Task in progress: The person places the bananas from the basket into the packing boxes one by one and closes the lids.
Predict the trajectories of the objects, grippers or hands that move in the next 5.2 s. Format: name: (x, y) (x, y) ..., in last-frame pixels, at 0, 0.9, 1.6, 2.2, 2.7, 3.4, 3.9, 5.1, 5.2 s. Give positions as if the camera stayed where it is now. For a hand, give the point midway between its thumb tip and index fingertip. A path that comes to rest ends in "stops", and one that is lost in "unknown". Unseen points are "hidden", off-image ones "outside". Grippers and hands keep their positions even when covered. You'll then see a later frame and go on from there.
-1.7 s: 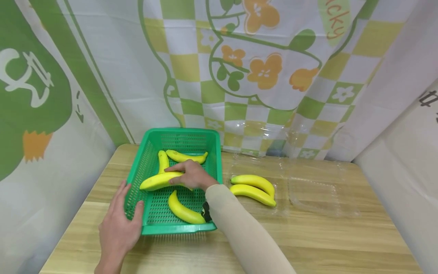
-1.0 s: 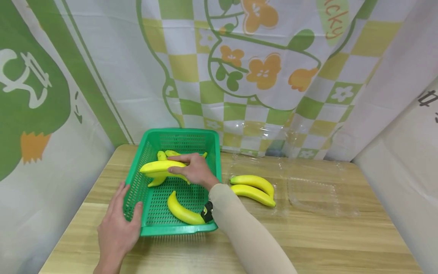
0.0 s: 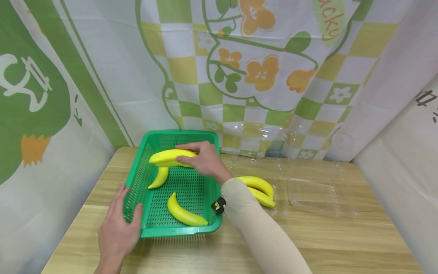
yellow banana: (173, 156) (212, 152) (239, 161) (248, 176) (248, 181) (259, 183) stops
left hand: (131, 192) (131, 192) (131, 192) (131, 192) (131, 192) (133, 190) (197, 146) (233, 123) (234, 123)
right hand: (171, 153) (209, 149) (236, 158) (245, 173) (245, 179) (259, 170) (287, 143) (289, 132) (289, 131)

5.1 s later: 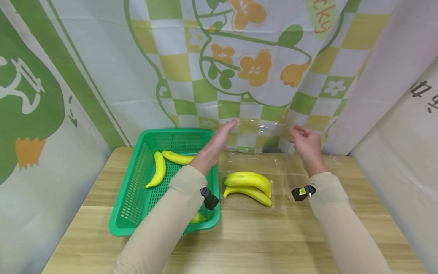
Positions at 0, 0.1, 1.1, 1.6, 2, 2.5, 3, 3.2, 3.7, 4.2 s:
left hand: (228, 120) (229, 120) (228, 119) (234, 154) (240, 181) (255, 176) (248, 194) (242, 192) (234, 192) (234, 195)
right hand: (285, 127) (284, 126) (286, 123) (289, 155) (286, 172) (282, 186) (280, 191) (281, 192) (276, 190) (276, 192)

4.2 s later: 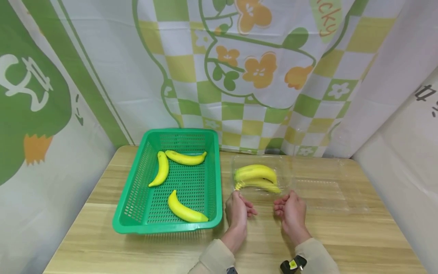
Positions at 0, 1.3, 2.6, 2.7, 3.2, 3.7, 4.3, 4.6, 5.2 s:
left hand: (236, 195) (244, 181) (160, 166) (154, 169) (130, 179) stops
right hand: (278, 194) (283, 180) (233, 137) (230, 135) (217, 132) (194, 131) (181, 135) (171, 144) (164, 181)

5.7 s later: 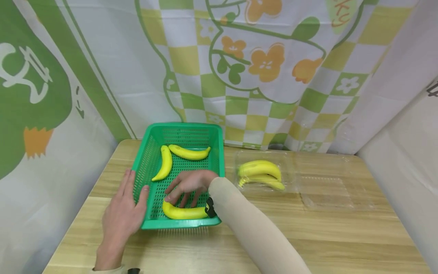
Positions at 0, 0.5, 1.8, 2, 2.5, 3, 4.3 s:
yellow banana: (183, 213) (185, 213) (178, 192) (178, 187) (179, 176) (182, 171) (235, 165)
right hand: (161, 197) (165, 211) (158, 189) (158, 182) (161, 170) (166, 164) (217, 155)

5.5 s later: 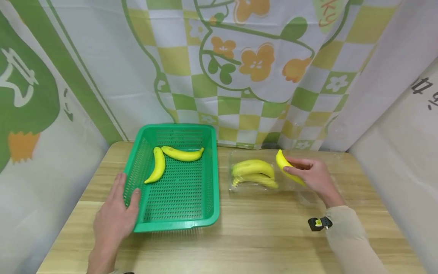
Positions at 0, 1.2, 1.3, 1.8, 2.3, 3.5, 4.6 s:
yellow banana: (293, 174) (310, 193) (309, 193) (311, 194) (315, 197) stops
right hand: (276, 162) (291, 183) (291, 184) (292, 181) (288, 161) (243, 139) (199, 135)

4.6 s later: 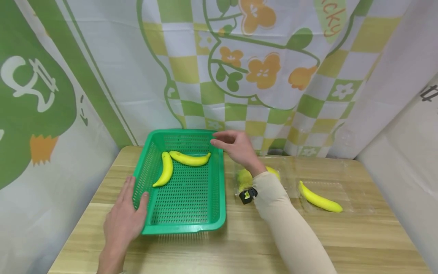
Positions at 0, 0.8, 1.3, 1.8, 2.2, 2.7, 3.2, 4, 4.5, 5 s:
yellow banana: (190, 160) (190, 160) (190, 160) (190, 160) (185, 158) (188, 158) (185, 159) (183, 162) (180, 150) (182, 145)
right hand: (206, 139) (177, 138) (171, 143) (171, 149) (174, 150) (178, 155) (179, 159) (176, 161) (173, 148) (173, 143)

